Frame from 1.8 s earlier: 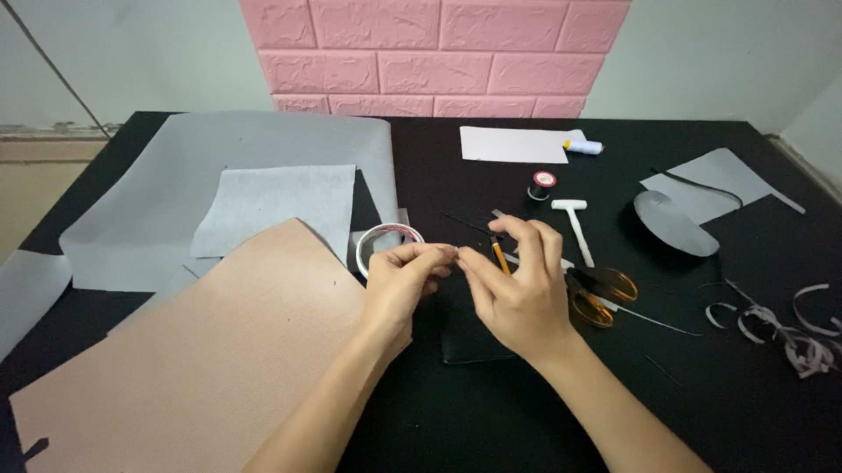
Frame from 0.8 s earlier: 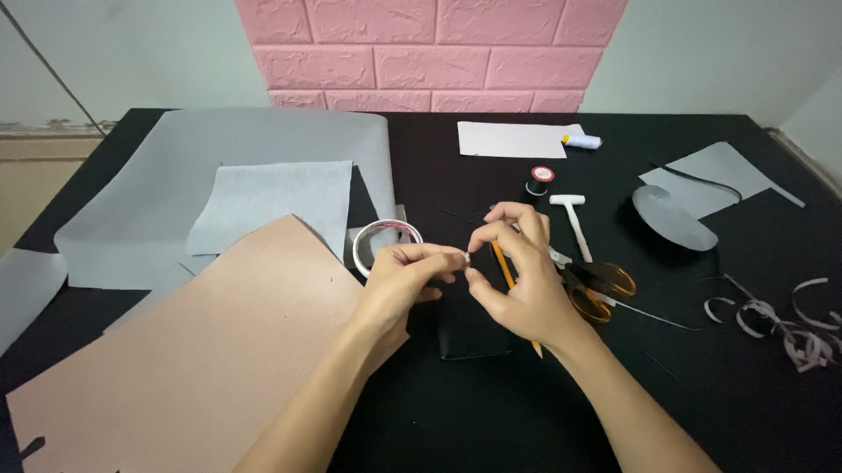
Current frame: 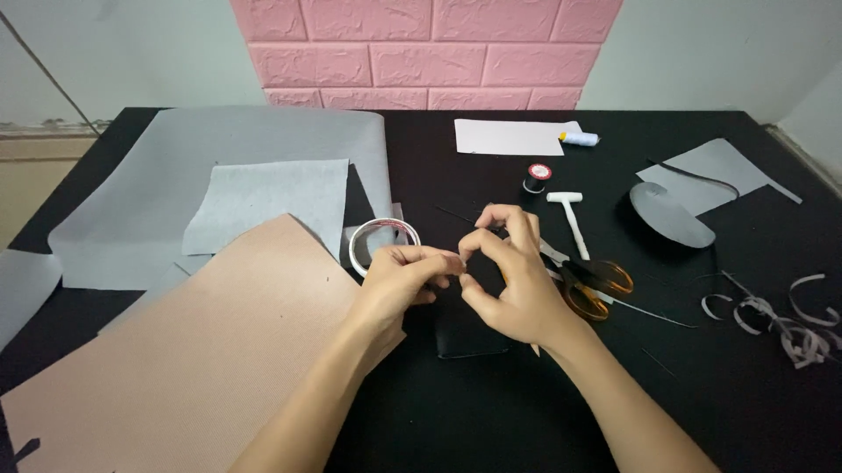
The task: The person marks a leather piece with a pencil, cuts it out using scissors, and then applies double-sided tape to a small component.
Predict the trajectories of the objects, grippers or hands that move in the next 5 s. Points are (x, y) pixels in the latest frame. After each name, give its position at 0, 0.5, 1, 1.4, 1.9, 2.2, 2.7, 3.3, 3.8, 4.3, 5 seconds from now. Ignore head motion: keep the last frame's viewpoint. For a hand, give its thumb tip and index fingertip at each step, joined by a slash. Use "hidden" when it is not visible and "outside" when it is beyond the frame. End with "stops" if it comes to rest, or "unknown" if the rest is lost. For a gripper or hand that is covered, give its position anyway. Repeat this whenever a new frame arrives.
small brown leather patch: (462, 264) (462, 255) (465, 252) (465, 250) (463, 251) (462, 250) (452, 257) (456, 249) (464, 245) (462, 250) (469, 251)
left hand: (458, 266)/(457, 259) (462, 261)/(457, 254) (464, 258)/(460, 249) (464, 258)/(465, 243) (459, 266)/(458, 247) (461, 261)/(458, 246) (451, 256)/(448, 248) (458, 257)/(453, 244) (454, 252)/(462, 240) (461, 258)/(460, 244) (460, 259)/(466, 249)
right hand: (467, 283)/(467, 268) (485, 237)/(470, 237) (467, 254)/(459, 244) (470, 249)/(462, 244) (466, 250)/(460, 248) (466, 252)/(458, 246) (450, 260)/(449, 251) (458, 252)/(455, 243) (470, 243)/(458, 243) (464, 249)/(456, 247) (474, 248)/(461, 246)

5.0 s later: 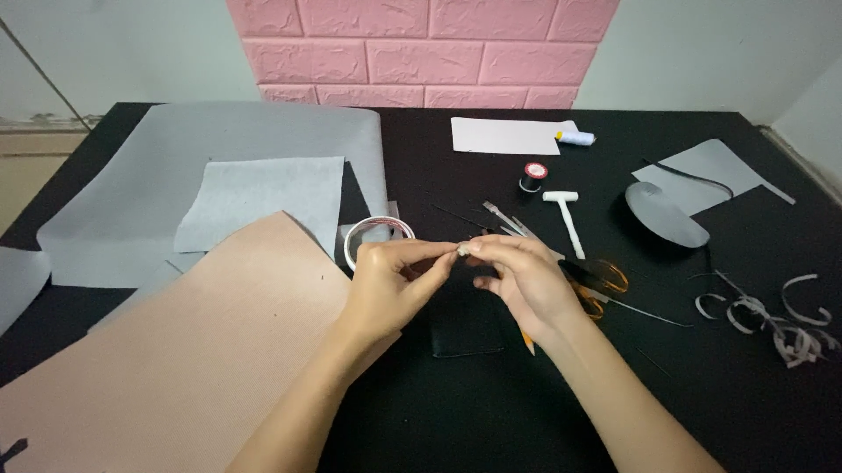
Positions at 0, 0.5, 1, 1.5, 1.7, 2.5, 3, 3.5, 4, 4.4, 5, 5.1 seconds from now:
small brown leather patch: (463, 250) (457, 250) (456, 246) (447, 262) (445, 261) (446, 253) (452, 241) (447, 239) (455, 261) (479, 301) (473, 308) (473, 308)
left hand: (454, 257)/(460, 248) (456, 258)/(456, 244) (446, 239)/(448, 231) (443, 244)/(449, 246) (447, 251)/(450, 249) (447, 232)/(452, 252) (435, 241)/(438, 238) (440, 251)/(438, 243) (454, 266)/(448, 264) (475, 302)/(475, 303) (471, 309)/(469, 308) (471, 310)/(468, 307)
right hand: (468, 247)/(455, 245) (457, 249)/(445, 247) (456, 250)/(454, 245) (459, 256)/(465, 236) (456, 256)/(462, 229) (455, 261)/(447, 256) (464, 238)/(450, 238) (471, 227)/(444, 241) (485, 279)/(464, 254) (491, 335)/(463, 261) (486, 349)/(457, 247) (484, 351)/(456, 245)

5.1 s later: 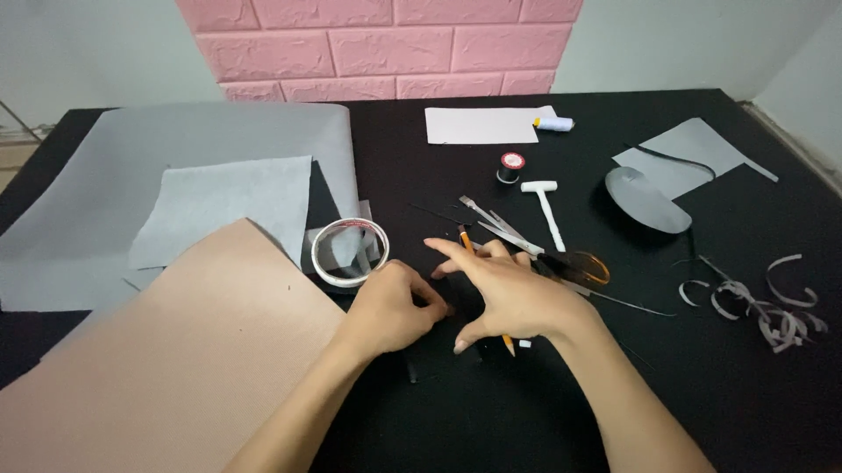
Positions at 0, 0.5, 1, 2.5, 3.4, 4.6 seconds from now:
small brown leather patch: (450, 310) (454, 314) (452, 313) (451, 289) (448, 236) (441, 242)
black leather wallet: (442, 336) (442, 336) (442, 336) (419, 289) (411, 243) (399, 225)
left hand: (447, 313)/(445, 309) (445, 315)/(448, 310) (439, 315)/(442, 309) (422, 286)/(389, 250) (401, 243)/(406, 244) (462, 286)/(365, 176)
right hand: (460, 356)/(429, 246) (460, 354)/(433, 245) (459, 297)/(455, 207) (459, 230)/(477, 171) (454, 249)/(448, 237) (449, 256)/(452, 254)

